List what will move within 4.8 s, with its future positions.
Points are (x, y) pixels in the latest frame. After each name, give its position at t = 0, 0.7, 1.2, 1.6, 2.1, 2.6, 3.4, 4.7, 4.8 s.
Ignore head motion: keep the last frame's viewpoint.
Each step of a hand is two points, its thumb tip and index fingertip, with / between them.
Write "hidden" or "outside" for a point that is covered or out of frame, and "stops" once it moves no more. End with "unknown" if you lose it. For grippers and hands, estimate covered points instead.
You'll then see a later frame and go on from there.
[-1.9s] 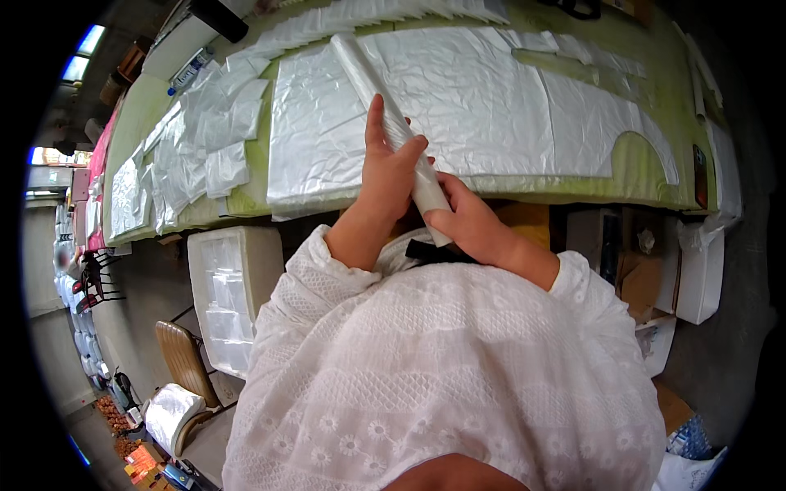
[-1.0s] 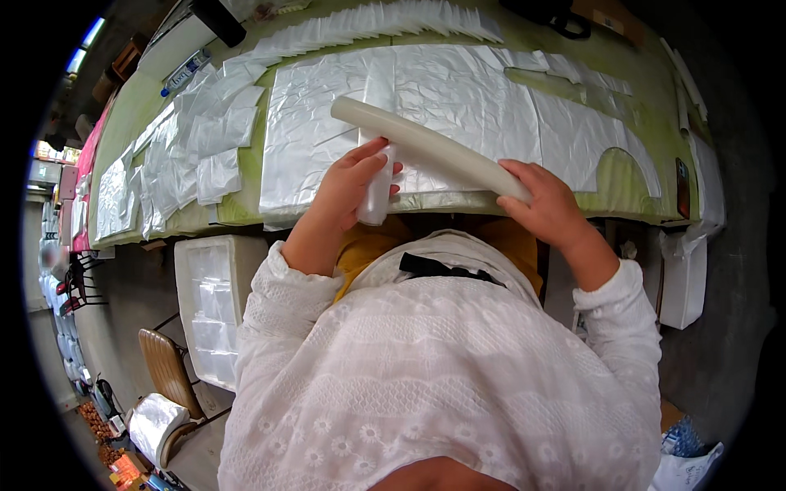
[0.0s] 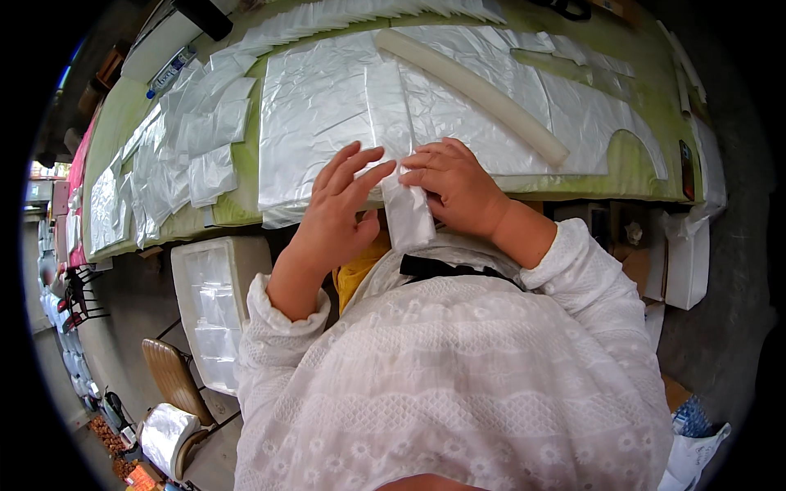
thin translucent plastic apron: (395, 153) (373, 118) (372, 135) (405, 176) (400, 163) (402, 172) (406, 146) (418, 227) (414, 226)
left hand: (371, 207)/(386, 165) (389, 161)/(350, 115) (413, 174)/(373, 122) (403, 216)/(415, 175) (386, 192)/(392, 178) (381, 194)/(387, 180) (392, 167)/(389, 129) (381, 200)/(389, 196) (376, 201)/(383, 196)
right hand: (426, 194)/(406, 182) (388, 128)/(397, 131) (406, 148)/(407, 128) (459, 193)/(440, 183) (428, 179)/(420, 171) (433, 178)/(423, 171) (424, 170)/(431, 170) (427, 203)/(429, 187) (428, 202)/(431, 186)

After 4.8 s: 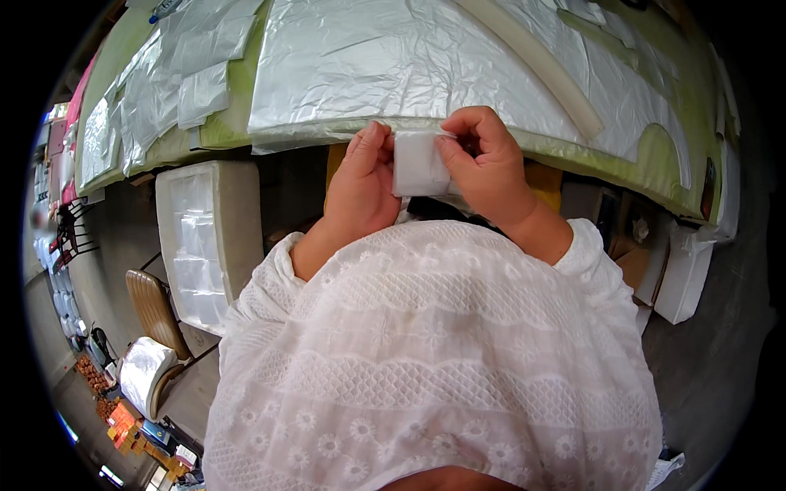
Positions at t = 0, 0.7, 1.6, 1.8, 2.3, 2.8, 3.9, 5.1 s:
white plastic tube: (534, 53) (534, 53) (537, 66) (539, 70) (539, 70) (539, 70) (539, 70) (480, 55)
thin translucent plastic apron: (421, 163) (208, 95) stops
thin translucent plastic apron: (475, 64) (475, 64) (475, 64) (475, 64) (506, 67) (516, 57) (505, 68) (489, 52)
left hand: (380, 133)/(389, 129) (220, 93)/(221, 80) (480, 105)/(500, 66) (583, 141)/(612, 118) (602, 128)/(594, 123) (605, 102)/(601, 104) (414, 14)/outside (485, 89)/(494, 63)
right hand: (439, 142)/(445, 125) (443, 138)/(442, 128) (544, 138)/(560, 112) (568, 148)/(567, 136) (571, 199)/(571, 188) (616, 138)/(623, 128) (642, 107)/(670, 113) (514, 95)/(512, 69)

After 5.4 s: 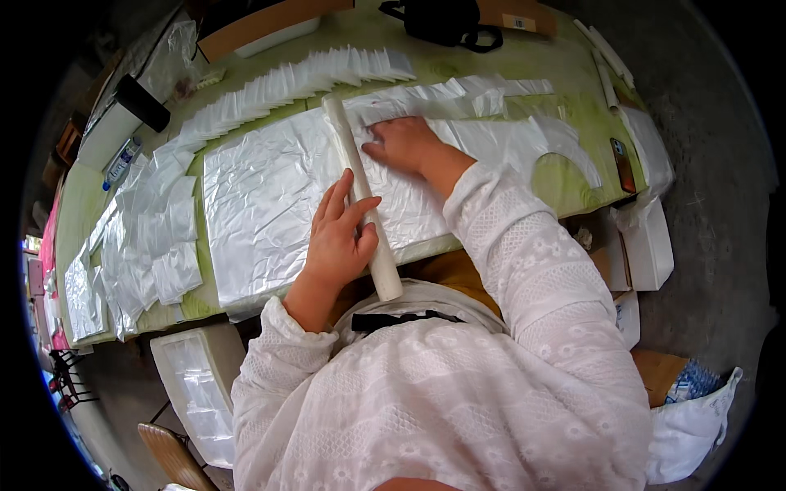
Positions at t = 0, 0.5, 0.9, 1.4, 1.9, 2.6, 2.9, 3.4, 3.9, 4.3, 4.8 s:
white plastic tube: (360, 194) (362, 195) (365, 193) (353, 201) (291, 215) (214, 231) (307, 207) (394, 226) (474, 266) (393, 208) (402, 150)
thin translucent plastic apron: (381, 182) (389, 176) (383, 171) (344, 159) (292, 191) (212, 215) (293, 181) (308, 164) (302, 193) (304, 199) (308, 212)
left hand: (367, 228)/(374, 201) (367, 229)/(376, 203) (370, 224)/(374, 198) (355, 204)/(361, 188) (317, 232)/(310, 199) (227, 216)/(195, 191) (303, 176)/(280, 158) (281, 137)/(255, 125) (284, 137)/(272, 121) (332, 258)/(323, 221) (317, 313)/(315, 258)
right hand: (371, 150)/(374, 125) (527, 101)/(537, 89) (403, 142)/(406, 106) (350, 252)/(338, 236) (328, 309)/(314, 308) (387, 295)/(377, 291) (364, 287)/(353, 246) (486, 309)/(466, 280) (536, 337)/(512, 309) (477, 272)/(473, 238) (463, 194)/(465, 165)

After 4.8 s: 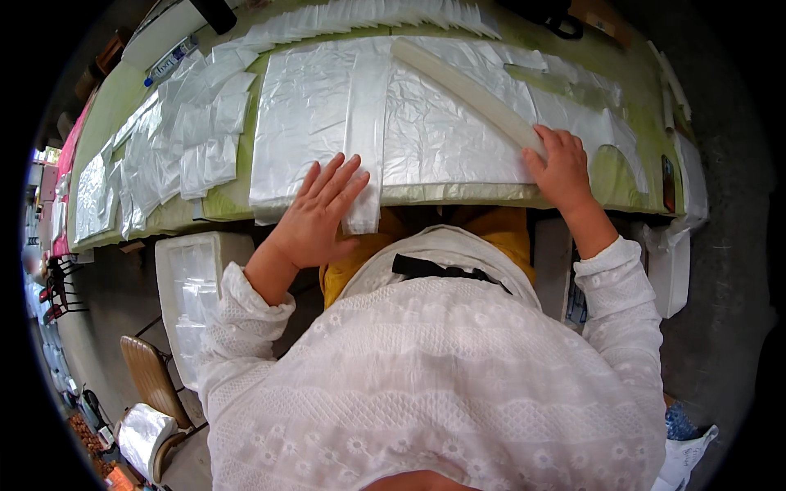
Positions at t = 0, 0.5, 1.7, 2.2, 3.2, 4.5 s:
thin translucent plastic apron: (366, 133) (384, 143) (371, 130) (377, 138) (386, 153) (254, 168)
left hand: (352, 236)/(369, 174) (367, 202)/(387, 168) (376, 167)/(359, 119) (398, 170)/(364, 122) (367, 165)/(359, 162) (250, 177)/(244, 150)
right hand: (526, 153)/(533, 126) (421, 202)/(397, 170) (386, 138)/(406, 147) (391, 154)/(405, 153) (400, 159)/(415, 164) (415, 220)/(410, 206)

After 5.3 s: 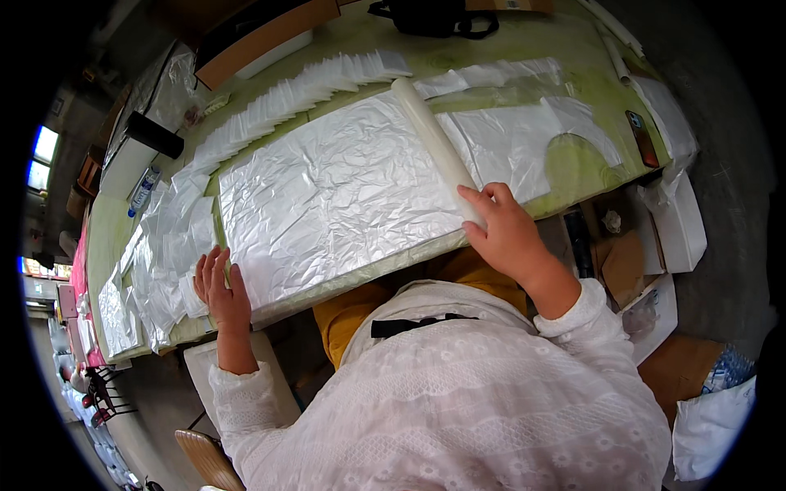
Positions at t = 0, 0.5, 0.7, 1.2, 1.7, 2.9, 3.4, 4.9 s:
white plastic tube: (443, 153) (449, 178) (449, 178) (449, 178) (449, 178) (431, 186) (418, 187) (372, 210)
left hand: (234, 266)/(228, 250) (397, 258)/(407, 229) (421, 261)/(430, 234) (424, 274)/(430, 247) (426, 275)/(430, 246) (407, 188)/(398, 154) (411, 188)/(417, 150) (375, 230)/(378, 201)
right hand: (471, 226)/(464, 192) (530, 169)/(542, 142) (547, 141)/(556, 121) (534, 121)/(529, 108) (537, 114)/(527, 102) (458, 283)/(453, 266) (440, 292)/(432, 273) (422, 141)/(432, 115)

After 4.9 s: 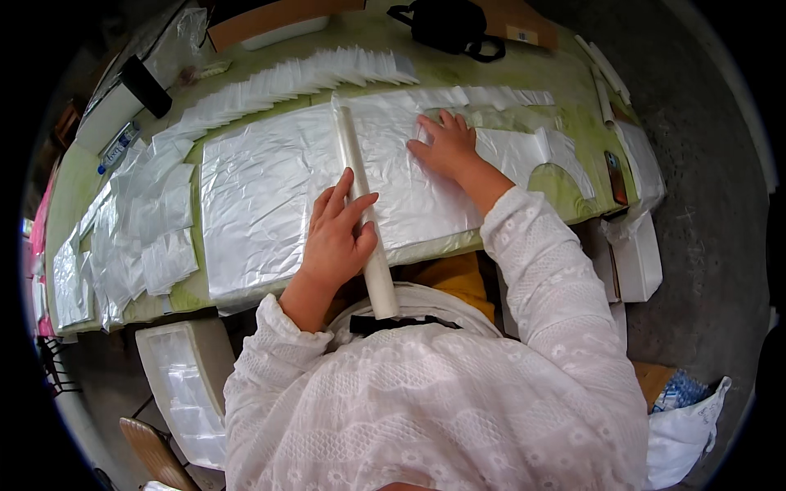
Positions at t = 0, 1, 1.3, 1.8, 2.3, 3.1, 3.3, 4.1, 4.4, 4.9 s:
white plastic tube: (362, 206) (296, 221) (248, 230) (214, 224) (315, 247) (421, 262) (453, 289) (345, 160) (359, 148) (359, 148)
thin translucent plastic apron: (375, 182) (291, 184) (245, 203) (213, 206) (293, 197) (302, 177) (301, 174) (300, 212) (297, 216) (311, 231)
left hand: (364, 226)/(371, 198) (313, 236)/(317, 216) (237, 233)/(223, 209) (229, 219)/(195, 191) (289, 186)/(299, 175) (261, 138)/(251, 130) (251, 128)/(259, 119) (330, 299)/(333, 250) (322, 301)/(334, 263) (328, 307)/(321, 250)
right hand: (416, 148)/(429, 125) (306, 311)/(296, 311) (355, 308)/(345, 308) (379, 304)/(369, 303) (355, 316)/(338, 268) (511, 341)/(489, 312) (526, 347)/(502, 321) (408, 193)/(407, 161) (387, 211)/(368, 175) (342, 255)/(330, 248)

